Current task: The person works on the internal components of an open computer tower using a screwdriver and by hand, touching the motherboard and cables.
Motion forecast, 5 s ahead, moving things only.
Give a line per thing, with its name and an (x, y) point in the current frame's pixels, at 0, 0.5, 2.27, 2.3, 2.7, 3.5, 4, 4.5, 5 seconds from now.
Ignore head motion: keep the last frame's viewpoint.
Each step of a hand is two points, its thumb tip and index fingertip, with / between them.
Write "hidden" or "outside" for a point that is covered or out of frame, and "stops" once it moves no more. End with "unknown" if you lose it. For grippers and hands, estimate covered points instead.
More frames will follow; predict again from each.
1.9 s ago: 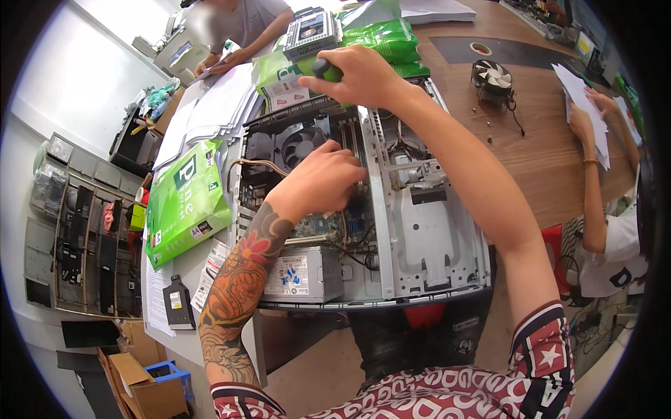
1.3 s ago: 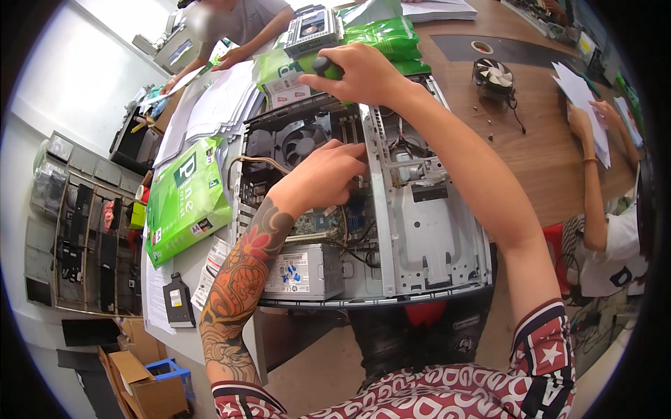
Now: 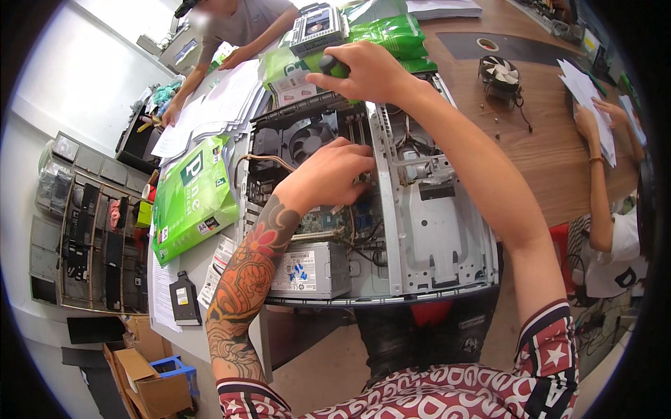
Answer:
left hand: (359, 184)/(368, 173) (360, 187)/(375, 172) (360, 186)/(370, 170) (360, 186)/(370, 171) (361, 188)/(369, 174) (349, 188)/(358, 184) (350, 185)/(360, 176) (347, 187)/(367, 176) (351, 186)/(357, 175)

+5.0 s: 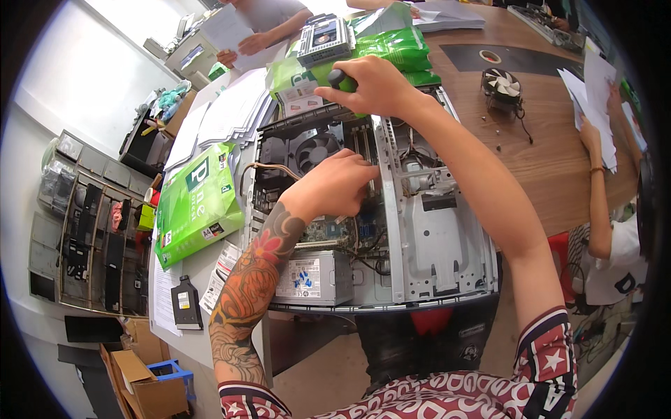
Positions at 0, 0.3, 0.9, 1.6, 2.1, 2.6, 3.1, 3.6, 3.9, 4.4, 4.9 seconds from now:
left hand: (354, 196)/(360, 186) (360, 198)/(360, 187) (360, 196)/(360, 191) (361, 195)/(372, 182) (360, 201)/(371, 188) (365, 196)/(368, 189) (367, 197)/(369, 187) (356, 199)/(370, 186) (355, 200)/(369, 187) (368, 197)/(367, 185) (364, 198)/(364, 187)

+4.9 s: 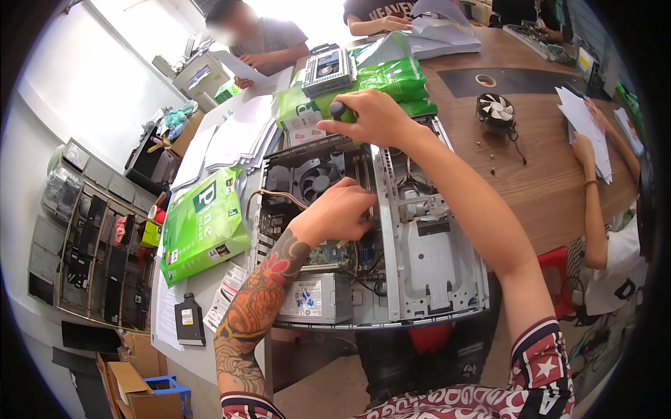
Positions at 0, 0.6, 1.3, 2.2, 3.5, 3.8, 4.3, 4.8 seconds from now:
green and black screwdriver: (355, 141) (356, 139) (357, 141) (355, 141) (363, 129) (368, 126) stops
right hand: (320, 128)/(343, 114) (320, 125)/(341, 113) (321, 128)/(341, 115) (319, 127)/(343, 117) (332, 92)/(353, 87) (334, 89)/(359, 87) (341, 87)/(362, 78) (339, 89)/(366, 86)

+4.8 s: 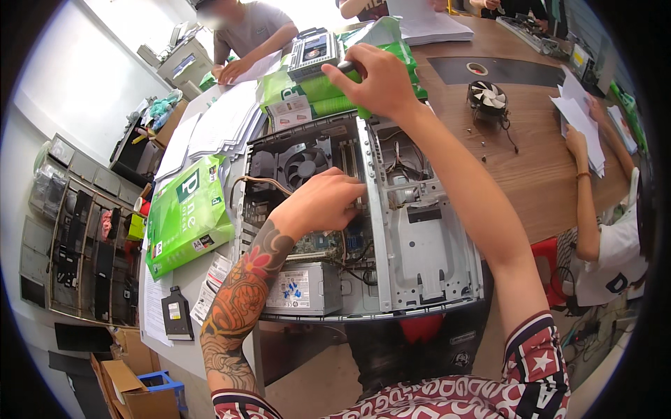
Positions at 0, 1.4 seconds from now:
right hand: (327, 71)/(355, 68) (317, 80)/(321, 76)

